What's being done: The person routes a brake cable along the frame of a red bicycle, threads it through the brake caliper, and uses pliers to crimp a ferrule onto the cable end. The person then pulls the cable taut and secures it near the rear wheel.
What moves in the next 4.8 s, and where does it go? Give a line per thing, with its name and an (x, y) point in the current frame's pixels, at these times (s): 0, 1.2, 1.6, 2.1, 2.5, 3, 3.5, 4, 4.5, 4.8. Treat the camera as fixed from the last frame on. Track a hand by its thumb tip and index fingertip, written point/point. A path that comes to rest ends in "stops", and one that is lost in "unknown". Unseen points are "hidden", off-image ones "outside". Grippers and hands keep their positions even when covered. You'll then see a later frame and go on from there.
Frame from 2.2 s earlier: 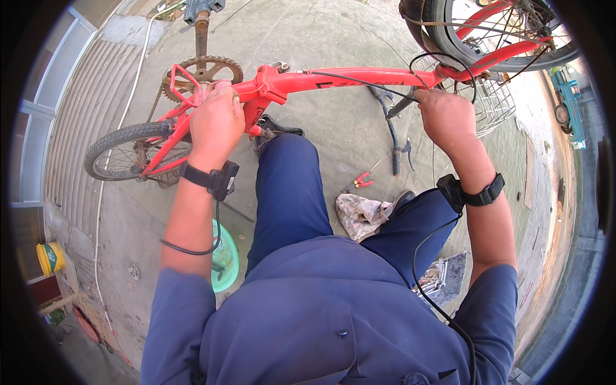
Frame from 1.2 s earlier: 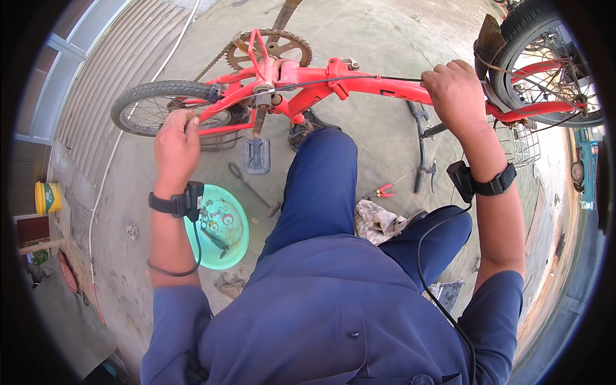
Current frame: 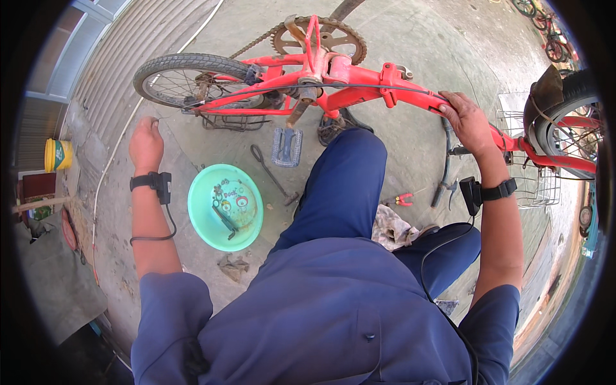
black brake cable: (371, 87) (359, 79) (359, 77) (357, 74) (360, 75) (355, 107) (334, 209) (361, 201) (381, 178) (383, 171)
left hand: (155, 122)/(154, 122) (196, 134)/(198, 131) (193, 133)/(193, 128) (205, 162)/(206, 158) (167, 154)/(169, 149) (136, 154)/(134, 149) (266, 104)/(262, 100) (279, 93)/(273, 93) (279, 97)/(273, 96) (276, 92)/(271, 92)
right hand: (442, 104)/(443, 93) (425, 94)/(424, 86) (425, 94)/(425, 86) (424, 93)/(426, 83) (419, 81)/(425, 63) (275, 143)/(268, 121) (339, 220)/(347, 213) (364, 214)/(363, 206) (379, 193)/(380, 187) (377, 183)/(377, 178)

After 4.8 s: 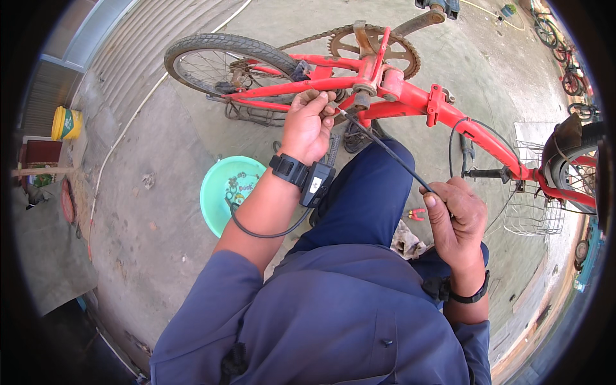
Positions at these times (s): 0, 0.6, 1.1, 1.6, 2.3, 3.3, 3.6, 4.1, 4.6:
black brake cable: (424, 186) (436, 110) (419, 114) (365, 122) (382, 97) (367, 106) stops
left hand: (323, 92)/(318, 92) (299, 86)/(298, 74) (287, 87)/(289, 85) (249, 85)/(257, 80) (253, 85)/(253, 85) (251, 78)/(256, 77) (253, 79)/(258, 78) (247, 76)/(254, 75) (229, 81)/(230, 80)
right hand: (424, 197)/(425, 192) (459, 135)/(448, 111) (440, 135)/(427, 112) (373, 134)/(365, 114) (397, 109)/(393, 99) (376, 118)/(371, 104) stops

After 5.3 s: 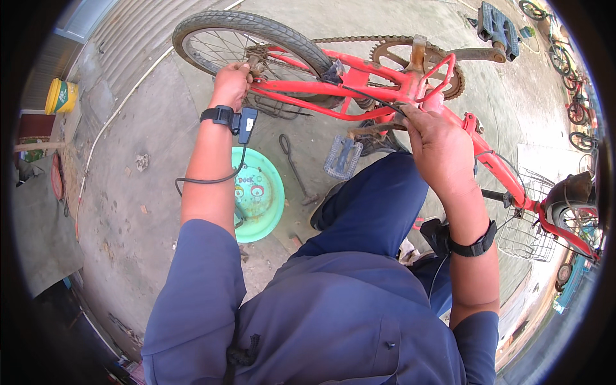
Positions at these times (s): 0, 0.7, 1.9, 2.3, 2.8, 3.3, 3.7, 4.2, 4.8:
black brake cable: (397, 110) (407, 128) (405, 135) (407, 134) (406, 134) (407, 134) (407, 134) (407, 135) (414, 130)
left hand: (248, 64)/(251, 68) (243, 63)/(246, 70) (240, 73)/(245, 76) (266, 66)/(271, 65) (267, 69)/(271, 66) (253, 73)/(253, 74) (248, 71)/(247, 66) (247, 70)/(244, 70) (242, 70)/(238, 69)
right hand: (409, 125)/(406, 111) (416, 136)/(418, 129) (418, 144)/(420, 143) (418, 146)/(421, 145) (418, 146)/(421, 145) (420, 146)/(421, 146) (419, 147)/(422, 146) (419, 147)/(421, 146) (425, 141)/(427, 130)

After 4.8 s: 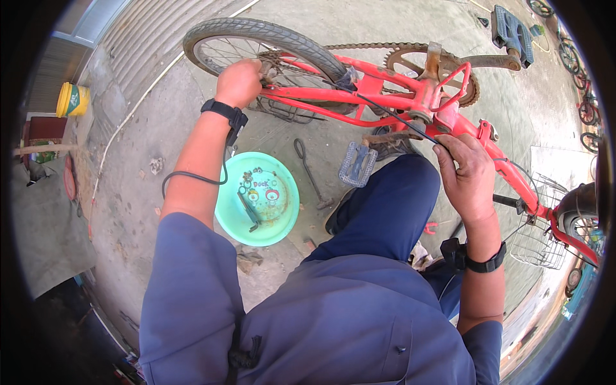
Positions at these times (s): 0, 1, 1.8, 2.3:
black brake cable: (428, 138) (432, 126) (438, 125) (438, 126)
left hand: (254, 76)/(251, 75) (219, 70)/(215, 71) (290, 82)/(295, 86) (287, 68)/(294, 71)
right hand: (440, 151)/(442, 139) (453, 141)/(456, 135) stops

